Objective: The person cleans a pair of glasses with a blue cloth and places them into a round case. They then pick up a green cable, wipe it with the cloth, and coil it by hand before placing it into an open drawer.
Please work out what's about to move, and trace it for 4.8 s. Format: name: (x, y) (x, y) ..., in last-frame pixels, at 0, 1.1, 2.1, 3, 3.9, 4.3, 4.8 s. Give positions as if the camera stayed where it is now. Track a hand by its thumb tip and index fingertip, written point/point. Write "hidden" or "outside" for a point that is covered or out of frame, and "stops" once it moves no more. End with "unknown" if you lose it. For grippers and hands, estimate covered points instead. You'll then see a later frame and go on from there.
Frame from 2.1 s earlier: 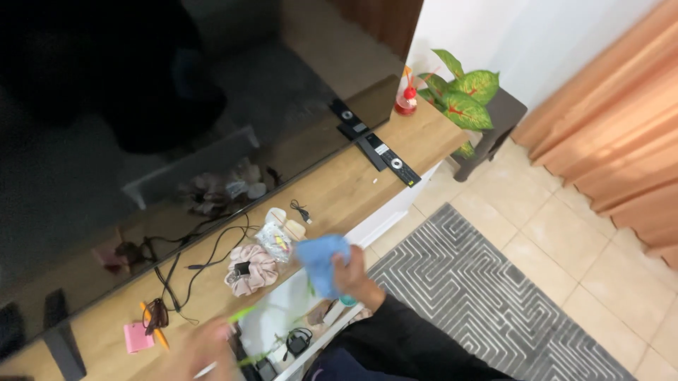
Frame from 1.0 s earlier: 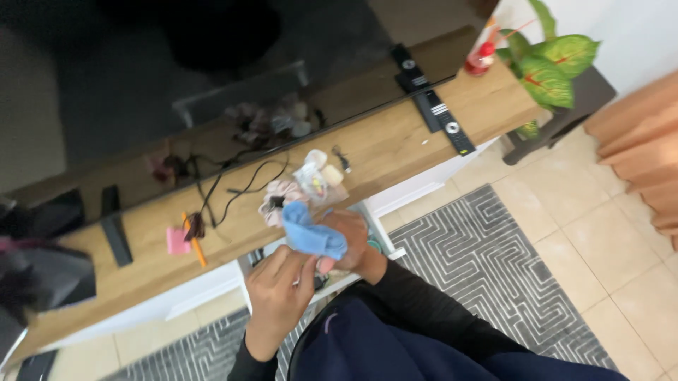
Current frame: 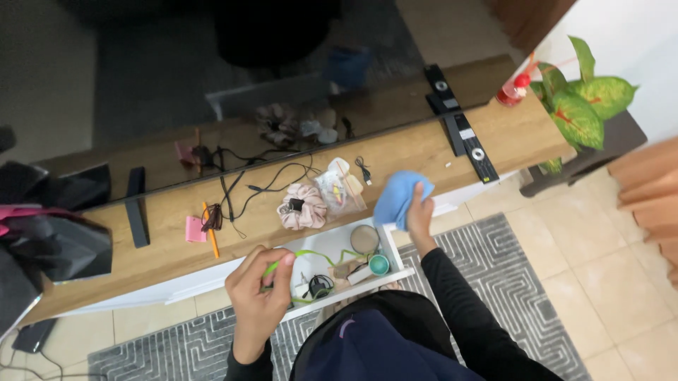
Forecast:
blue cloth: (399, 198) (405, 178) stops
green cable: (305, 253) (310, 221) (246, 216) (256, 216) (258, 209) (259, 222) (259, 213)
left hand: (288, 254)/(285, 257) (293, 240)/(296, 249) (228, 248)/(232, 232) (220, 220)/(226, 201) (253, 209)/(221, 178) (247, 214)/(232, 203) (257, 220)/(225, 186)
right hand: (418, 184)/(407, 188) (328, 213)/(326, 217) (367, 212)/(360, 223) (291, 252)/(279, 221) (296, 233)/(288, 242) (298, 232)/(289, 234) (307, 232)/(293, 231)

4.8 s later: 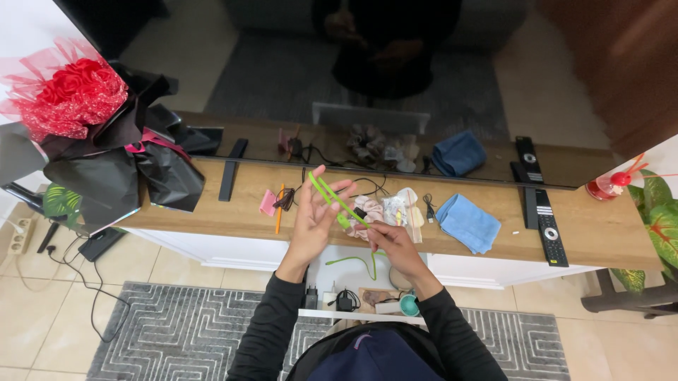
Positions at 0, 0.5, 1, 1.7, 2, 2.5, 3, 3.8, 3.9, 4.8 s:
green cable: (337, 201) (330, 208) (329, 212) (365, 247) (370, 232) (375, 242) (380, 252) (374, 225) (375, 224) (368, 216)
left hand: (338, 203)/(324, 167) (332, 201)/(308, 163) (329, 201)/(308, 165) (355, 229)/(364, 205) (372, 251)/(379, 226) (359, 258)/(371, 245) (365, 261)/(380, 264) (371, 236)/(371, 221) (373, 237)/(369, 216) (348, 223)/(350, 210)
right hand: (368, 233)/(355, 229) (354, 242)/(343, 237) (357, 250)/(350, 244) (379, 246)/(377, 237) (376, 246)/(373, 241) (395, 240)/(387, 233) (386, 256)/(373, 240) (382, 223)/(379, 224) (381, 222)/(378, 223) (372, 228)/(367, 228)

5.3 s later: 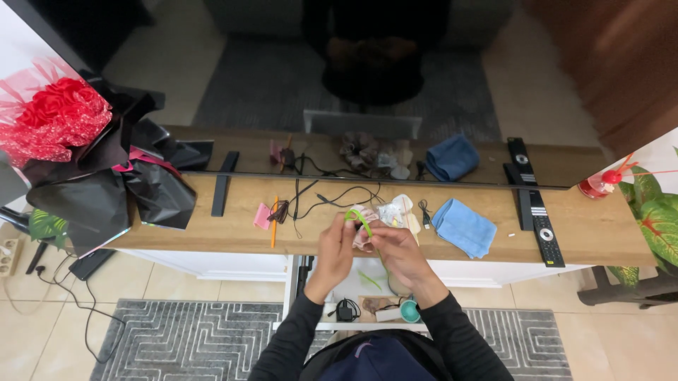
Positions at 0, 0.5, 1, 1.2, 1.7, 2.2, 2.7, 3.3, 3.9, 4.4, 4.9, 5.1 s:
green cable: (360, 218) (363, 227) (358, 236) (358, 235) (357, 234) (325, 229) (318, 238) (322, 233) (333, 251) (357, 257) stops
left hand: (350, 223)/(356, 220) (356, 220)/(371, 213) (352, 222)/(367, 213) (351, 224)/(366, 215) (352, 223)/(366, 219) (303, 207)/(319, 210) (291, 211)/(307, 213) (306, 212)/(318, 220) (334, 241)/(342, 252) (356, 242)/(378, 244) (360, 253)/(364, 265) (357, 250)/(368, 255)
right hand: (372, 240)/(363, 233) (367, 225)/(365, 220) (363, 232)/(359, 225) (362, 232)/(359, 224) (360, 231)/(356, 223) (344, 268)/(342, 259) (360, 278)/(357, 271) (367, 247)/(361, 238) (376, 247)/(377, 253) (377, 249)/(382, 250) (383, 240)/(386, 236) (382, 237)/(385, 232)

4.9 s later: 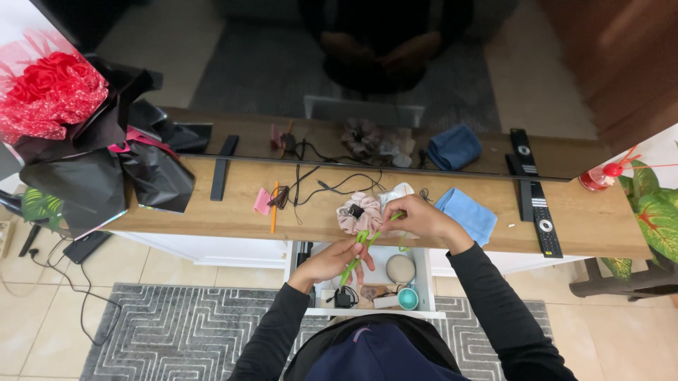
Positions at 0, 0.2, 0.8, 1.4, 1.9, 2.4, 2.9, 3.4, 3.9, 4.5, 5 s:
green cable: (358, 254) (356, 251) (359, 233) (348, 214) (350, 224) (353, 222) (342, 221) (345, 222) (331, 222) (339, 221) (345, 228)
left hand: (359, 244)/(364, 256) (358, 241)/(368, 245) (353, 247)/(356, 248) (349, 220)/(358, 216) (348, 220)/(358, 207) (340, 219)/(360, 212) (327, 209)/(340, 207) (332, 205)/(343, 198) (306, 198)/(318, 197) (331, 203)/(345, 207) (330, 211)/(346, 217)
right hand: (383, 231)/(386, 227) (382, 228)/(386, 223) (378, 227)/(375, 221) (364, 241)/(355, 222) (365, 243)/(351, 221) (366, 246)/(353, 223) (369, 248)/(362, 242) (366, 250)/(364, 244) (361, 264)/(361, 255) (380, 239)/(376, 230) (374, 238)/(371, 224)

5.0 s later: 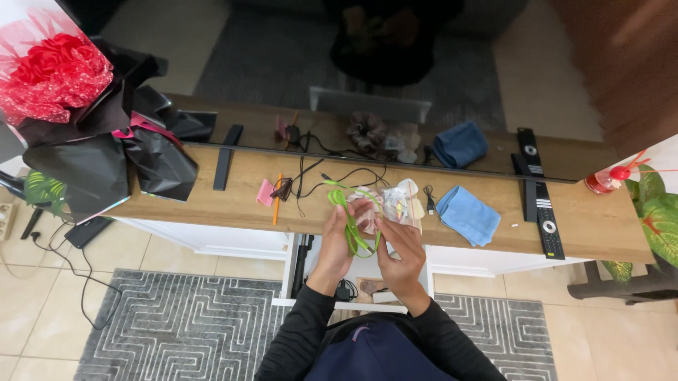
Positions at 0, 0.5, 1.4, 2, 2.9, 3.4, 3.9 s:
green cable: (351, 222) (366, 230) (374, 247) (380, 233) (383, 238) (364, 224) (369, 216)
left hand: (336, 205)/(352, 211) (360, 221)/(370, 233) (370, 230)/(391, 225) (381, 240)/(384, 250) (382, 249)/(390, 262) (361, 224)/(375, 228) (367, 222)/(380, 232)
right hand: (380, 234)/(378, 220) (404, 221)/(399, 212) (396, 214)/(389, 208) (390, 225)/(383, 217) (400, 213)/(398, 203) (375, 254)/(366, 239) (390, 257)/(382, 241)

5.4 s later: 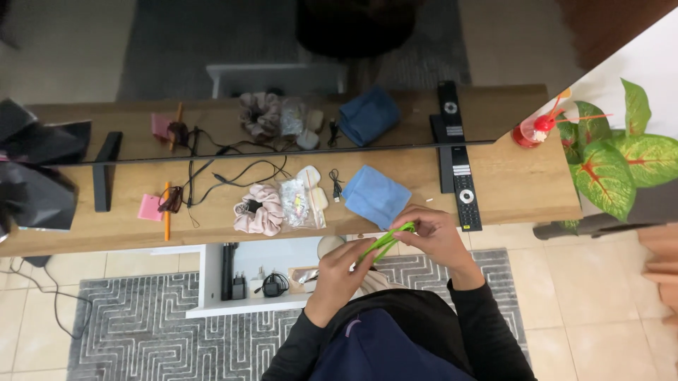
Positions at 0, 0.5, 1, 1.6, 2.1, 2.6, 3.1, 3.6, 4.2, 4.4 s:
green cable: (385, 241) (388, 242) (395, 239) (393, 234) (397, 240) (400, 259) (397, 257) (379, 229) (386, 212) (388, 214)
small white tie: (429, 199) (429, 199) (429, 199) (429, 199) (429, 199) (429, 199) (429, 199) (425, 199) (396, 212) (395, 214)
left hand: (374, 254)/(373, 239) (397, 252)/(392, 225) (402, 247)/(405, 252) (390, 241)/(397, 226) (386, 245)/(392, 234) (379, 230)/(398, 242) (396, 253)/(406, 264) (376, 234)/(383, 241) (382, 216)/(392, 216) (387, 217)/(397, 219)
right hand: (396, 235)/(393, 227) (391, 237)/(387, 230) (394, 235)/(390, 228) (408, 236)/(406, 228) (415, 241)/(408, 231) (419, 254)/(414, 250) (407, 251)/(402, 244) (429, 201)/(428, 193) (402, 216)/(398, 211) (397, 214)/(396, 210)

